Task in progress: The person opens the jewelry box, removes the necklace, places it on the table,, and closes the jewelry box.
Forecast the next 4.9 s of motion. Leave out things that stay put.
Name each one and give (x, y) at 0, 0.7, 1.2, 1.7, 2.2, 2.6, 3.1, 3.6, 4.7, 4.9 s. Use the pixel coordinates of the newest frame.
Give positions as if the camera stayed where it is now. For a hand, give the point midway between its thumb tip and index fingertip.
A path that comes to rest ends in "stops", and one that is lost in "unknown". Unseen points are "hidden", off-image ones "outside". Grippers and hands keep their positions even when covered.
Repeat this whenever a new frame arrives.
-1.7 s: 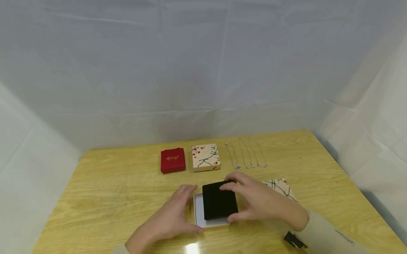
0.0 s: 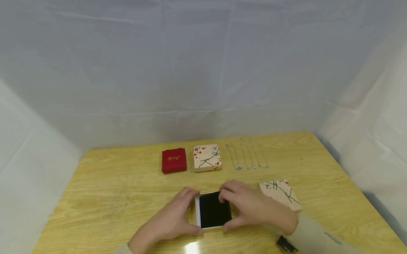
cream floral box lid: (280, 195) (280, 195) (280, 195) (280, 195) (280, 195) (280, 195) (274, 198) (277, 198) (270, 194) (267, 193)
right hand: (216, 213) (212, 214) (212, 209) (213, 210) (214, 208) (227, 195) (258, 193) (267, 196) (261, 189) (257, 188)

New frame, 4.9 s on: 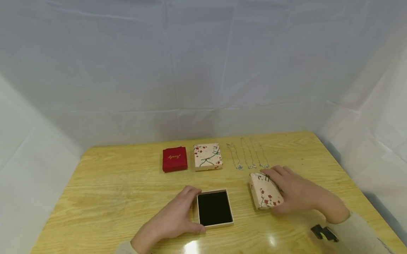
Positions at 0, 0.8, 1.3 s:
cream floral box lid: (268, 190) (244, 191) (225, 197)
right hand: (258, 187) (237, 188) (219, 194)

